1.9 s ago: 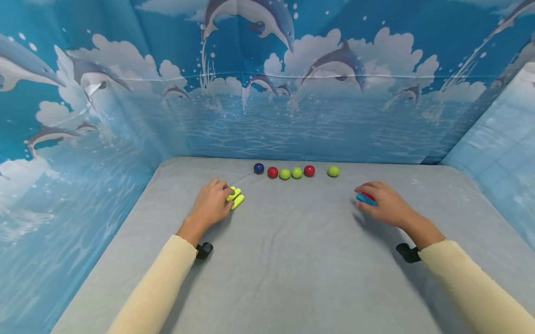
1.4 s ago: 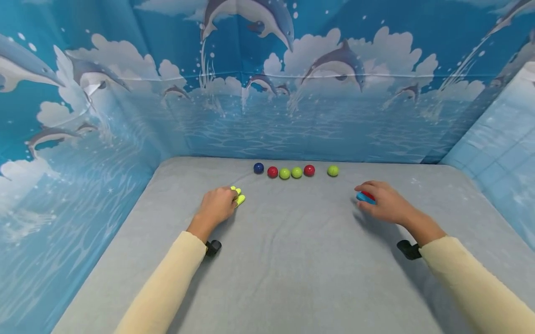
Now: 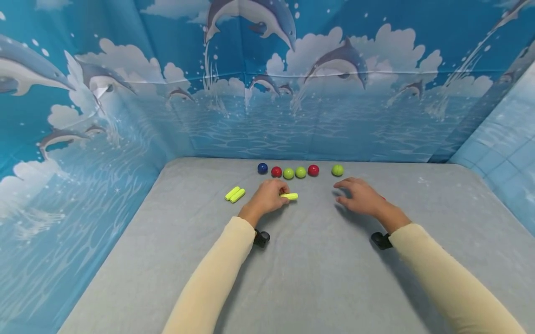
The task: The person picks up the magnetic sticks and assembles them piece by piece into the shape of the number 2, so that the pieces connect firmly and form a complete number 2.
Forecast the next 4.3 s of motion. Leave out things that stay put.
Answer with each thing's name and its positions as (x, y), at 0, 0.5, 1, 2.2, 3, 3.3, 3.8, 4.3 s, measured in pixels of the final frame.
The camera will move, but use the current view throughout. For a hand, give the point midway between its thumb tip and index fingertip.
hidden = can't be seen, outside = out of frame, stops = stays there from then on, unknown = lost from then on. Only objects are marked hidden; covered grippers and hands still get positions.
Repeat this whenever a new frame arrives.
green magnetic ball: (338, 170) (338, 170) (338, 170) (344, 173) (314, 189) stops
left hand: (296, 199) (299, 198) (299, 200) (300, 197) (300, 198) (300, 199) (300, 197) (303, 189)
right hand: (343, 192) (348, 184) (350, 171) (350, 172) (319, 189) stops

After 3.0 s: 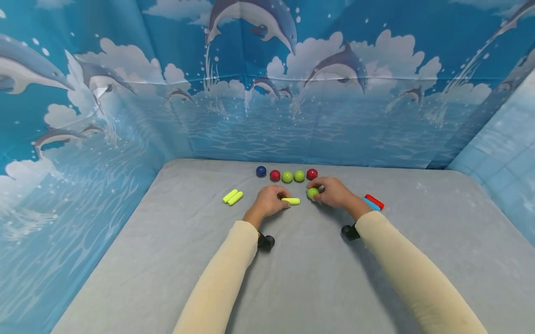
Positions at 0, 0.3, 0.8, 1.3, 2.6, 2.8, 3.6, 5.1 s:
green magnetic ball: (287, 177) (287, 177) (287, 177) (287, 177) (287, 177) (287, 177) (287, 182) (270, 195)
left hand: (299, 202) (298, 203) (298, 201) (301, 193) (304, 189) (295, 179) (297, 182) (281, 193)

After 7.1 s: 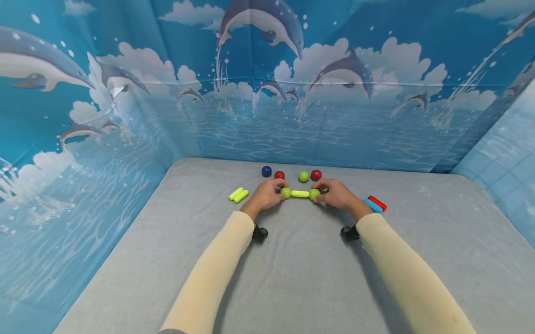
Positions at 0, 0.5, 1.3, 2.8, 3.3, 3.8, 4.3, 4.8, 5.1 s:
blue magnetic stick: (374, 206) (374, 206) (366, 209) (341, 211) (326, 211) (321, 209) (317, 209) stops
left hand: (295, 192) (295, 192) (294, 192) (295, 192) (305, 191) (316, 194) stops
right hand: (321, 194) (341, 187) (373, 205) (348, 207) (333, 207) (329, 205) (326, 205) stops

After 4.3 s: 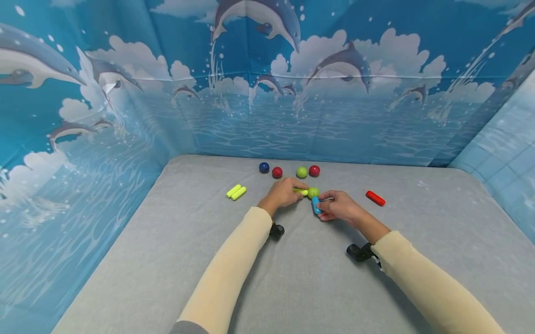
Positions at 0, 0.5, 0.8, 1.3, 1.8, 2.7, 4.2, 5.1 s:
red magnetic ball: (314, 171) (314, 171) (314, 171) (314, 171) (314, 171) (314, 171) (317, 174) (341, 198)
right hand: (325, 201) (323, 201) (324, 201) (334, 196) (343, 179) (333, 172) (326, 172) (348, 200)

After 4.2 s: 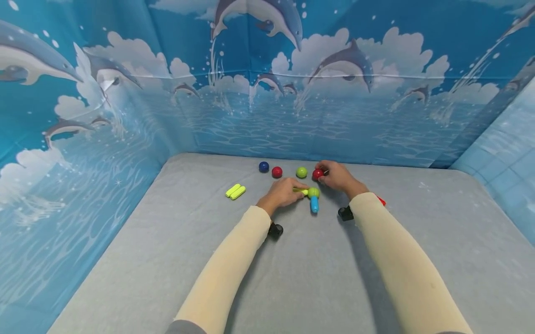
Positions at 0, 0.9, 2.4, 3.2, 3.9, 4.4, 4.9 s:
red magnetic ball: (318, 174) (341, 200) (320, 218) (315, 218) (315, 213) stops
left hand: (315, 192) (315, 192) (314, 191) (312, 190) (299, 185) (298, 184) (281, 181)
right hand: (326, 173) (348, 202) (330, 219) (327, 220) (323, 214) stops

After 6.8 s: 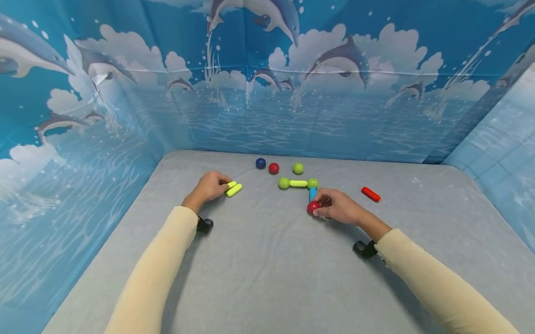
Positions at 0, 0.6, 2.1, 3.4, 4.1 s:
yellow magnetic stick: (231, 186) (225, 182) (275, 204) (295, 203) (300, 207)
left hand: (238, 184) (234, 182) (284, 204) (304, 205) (309, 208)

